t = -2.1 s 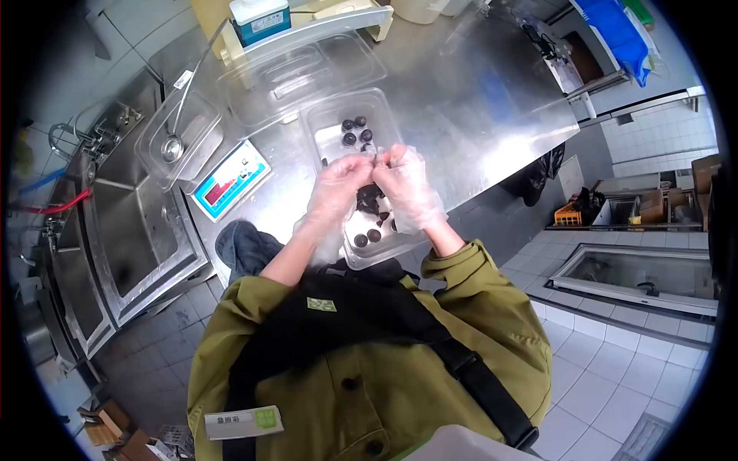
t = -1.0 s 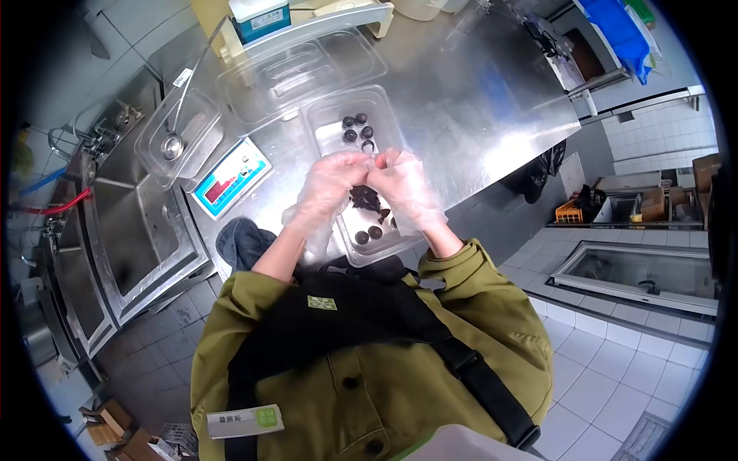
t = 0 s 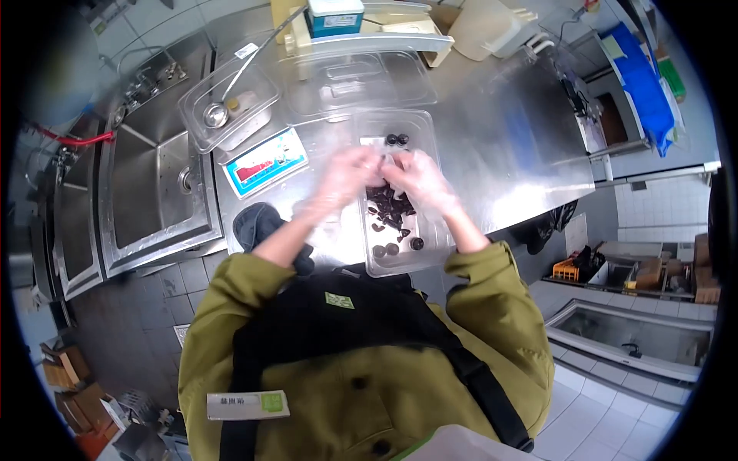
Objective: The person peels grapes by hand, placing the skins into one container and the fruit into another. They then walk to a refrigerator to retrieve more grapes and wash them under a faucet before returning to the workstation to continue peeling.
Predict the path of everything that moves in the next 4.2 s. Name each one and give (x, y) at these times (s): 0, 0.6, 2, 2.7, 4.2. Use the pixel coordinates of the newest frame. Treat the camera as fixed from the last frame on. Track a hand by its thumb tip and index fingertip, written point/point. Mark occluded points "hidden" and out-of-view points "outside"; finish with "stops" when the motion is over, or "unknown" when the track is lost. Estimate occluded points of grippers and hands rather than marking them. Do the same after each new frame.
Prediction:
grape: (384, 161) (394, 171) (392, 174) (415, 178) (411, 179)
left hand: (377, 160)/(381, 161) (391, 169)/(397, 161) (384, 165)/(395, 163) (414, 184)/(416, 174) (408, 184)/(409, 174)
right hand: (385, 169)/(385, 171) (412, 171)/(415, 170) (423, 178)/(423, 176) (419, 181)/(423, 183) (410, 186)/(414, 185)

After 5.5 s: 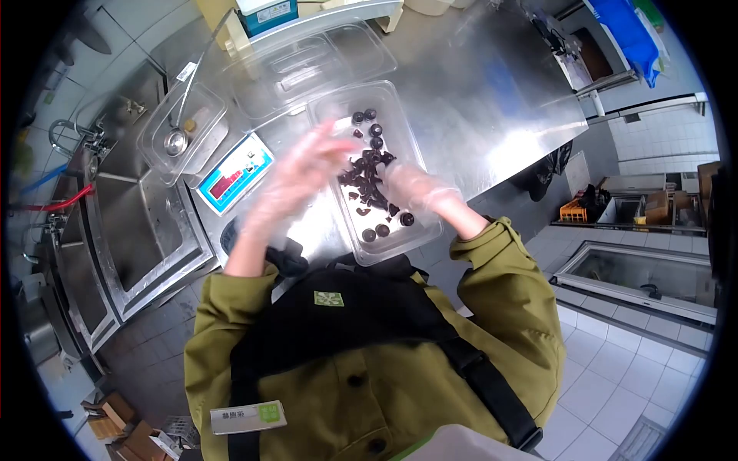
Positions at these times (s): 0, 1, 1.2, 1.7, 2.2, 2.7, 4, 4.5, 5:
grape: (357, 116) (364, 146) (362, 151) (361, 147) (371, 153) (369, 155) (386, 159) (371, 163) (365, 158)
left hand: (337, 171)/(337, 119) (360, 145)/(366, 139) (361, 149)/(365, 147) (356, 144)/(366, 138) (367, 151)/(374, 147) (361, 151)/(367, 149) (382, 161)/(384, 156) (361, 171)/(369, 156) (362, 152)/(369, 149)
right hand: (383, 181)/(388, 183) (364, 154)/(363, 152) (360, 157)/(365, 154) (384, 147)/(384, 149) (388, 150)/(389, 152) (382, 152)/(380, 151) (394, 166)/(395, 169) (402, 159)/(399, 165) (408, 165)/(408, 167)

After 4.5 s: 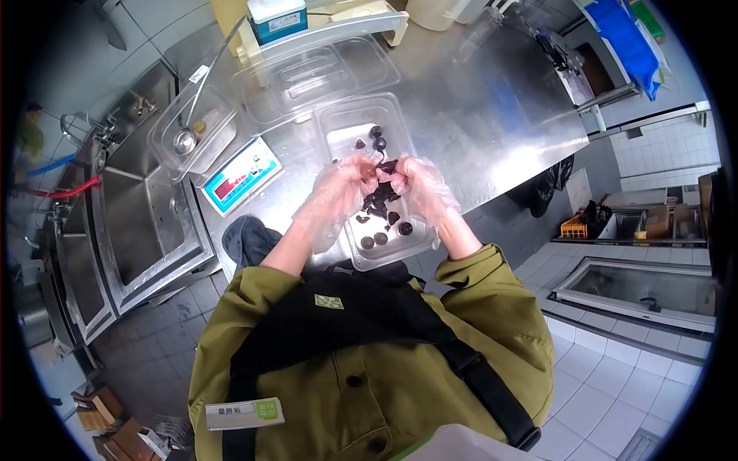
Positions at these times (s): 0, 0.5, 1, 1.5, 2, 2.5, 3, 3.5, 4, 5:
grape: (371, 171) (366, 166) (380, 163) (377, 163) (343, 149) (167, 140) (184, 132) (299, 116) (177, 132) hidden
grape: (379, 144) (379, 144) (379, 144) (379, 144) (379, 144) hidden hidden hidden (372, 137) (372, 164)
left hand: (361, 178)/(369, 164) (363, 159)/(370, 156) (372, 166)/(375, 163) (366, 162)/(371, 156) (335, 155)/(354, 146) (155, 141)/(168, 123) (176, 133)/(187, 122) (282, 115)/(293, 107) (178, 110)/(186, 118) (373, 161)/(372, 162)
right hand: (401, 167)/(398, 172) (406, 173)/(407, 175) (385, 165)/(384, 165) (392, 161)/(392, 160) (391, 193)/(397, 199) (363, 136)/(368, 135) (326, 123)/(330, 122) (309, 122)/(311, 116) (372, 143)/(368, 144) (373, 165)/(375, 167)

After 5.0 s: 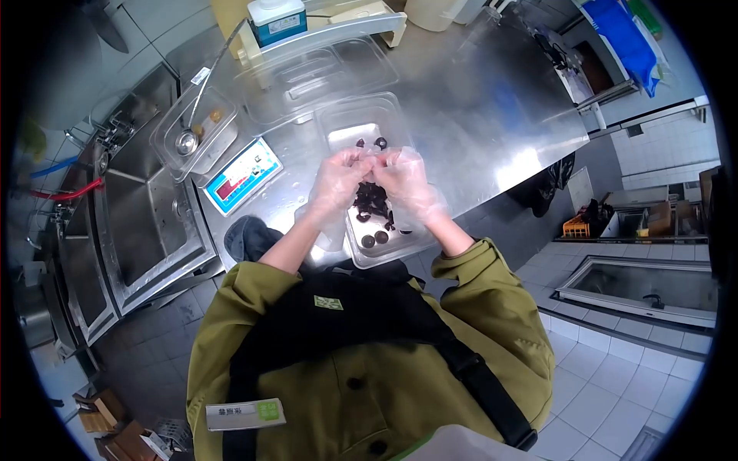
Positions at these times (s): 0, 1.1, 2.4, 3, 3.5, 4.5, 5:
grape: (371, 163) (372, 160) (378, 157) (192, 129) hidden hidden hidden
grape: (381, 143) (381, 143) (381, 143) (361, 143) (351, 138) (363, 164) (378, 157)
left hand: (372, 160)/(371, 160) (365, 154)/(378, 152) (370, 158)/(380, 151) (193, 116)/(194, 117) (350, 145)/(356, 142) (363, 164)/(369, 156) (373, 161)/(377, 156)
right hand: (372, 163)/(375, 166) (386, 164)/(384, 164) (404, 155)/(402, 157) (372, 144)/(373, 142) (363, 145)/(369, 139) (387, 146)/(391, 151) (380, 154)/(379, 159)

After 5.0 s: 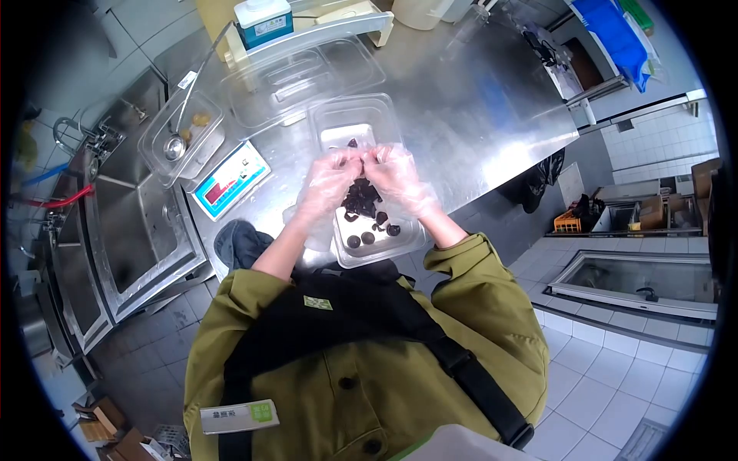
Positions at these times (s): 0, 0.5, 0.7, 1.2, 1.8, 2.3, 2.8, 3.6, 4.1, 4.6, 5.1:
grape: (363, 159) (359, 161) (361, 165) (368, 165) (365, 170) (367, 165) (355, 156) (353, 164) (176, 141) hidden hidden
grape: (354, 241) (354, 241) (354, 241) (354, 241) (354, 241) (354, 241) (354, 241) (354, 241) (351, 240) (353, 174) (358, 175)
left hand: (359, 163)/(363, 157) (353, 159)/(356, 151) (357, 160)/(362, 154) (372, 170)/(371, 159) (356, 168)/(363, 159) (361, 163)/(368, 157) (348, 159)/(356, 148) (346, 164)/(358, 155) (167, 129)/(169, 130) (348, 170)/(361, 169) (356, 182)/(361, 176)
right hand: (366, 155)/(366, 160) (365, 162)/(367, 163) (369, 165)/(373, 169) (376, 165)/(384, 167) (375, 170)/(373, 166) (385, 164)/(385, 167) (360, 155)/(364, 158) (361, 157)/(360, 157) (351, 240)/(350, 235) (364, 176)/(358, 166) (358, 182)/(365, 180)

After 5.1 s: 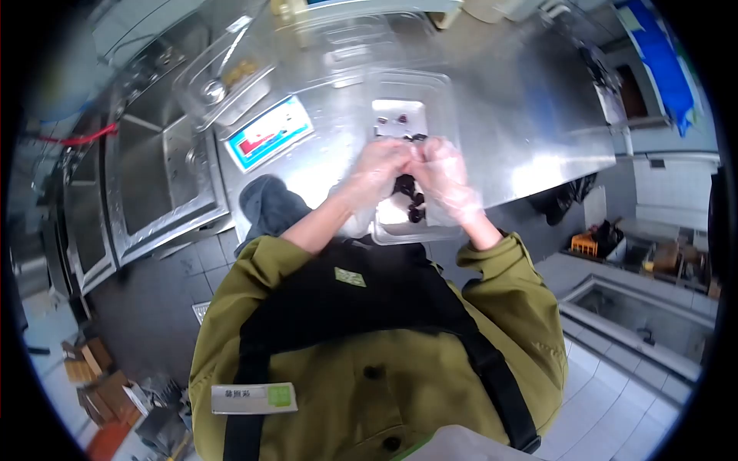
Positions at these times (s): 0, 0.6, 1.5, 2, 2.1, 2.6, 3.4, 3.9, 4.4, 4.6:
grape: (413, 151) (422, 149) (426, 142) (440, 144) (439, 149) (417, 147) (215, 71) hidden hidden hidden
grape: (415, 214) (415, 214) (415, 214) (415, 214) (415, 214) (415, 214) (415, 184) (414, 146) stops
left hand: (409, 157)/(415, 153) (412, 148)/(416, 147) (408, 134)/(415, 133) (417, 146)/(417, 141) (426, 154)/(427, 145) (400, 147)/(410, 139) (217, 61)/(221, 61) (405, 137)/(408, 138) (415, 149)/(417, 148) (413, 153)/(416, 149)
right hand: (411, 158)/(417, 158) (436, 142)/(436, 140) (441, 139)/(438, 139) (440, 144)/(438, 149) (433, 153)/(434, 158) (442, 151)/(441, 160) (411, 185)/(419, 183) (426, 156)/(427, 149) (424, 159)/(425, 160) (430, 143)/(433, 149)

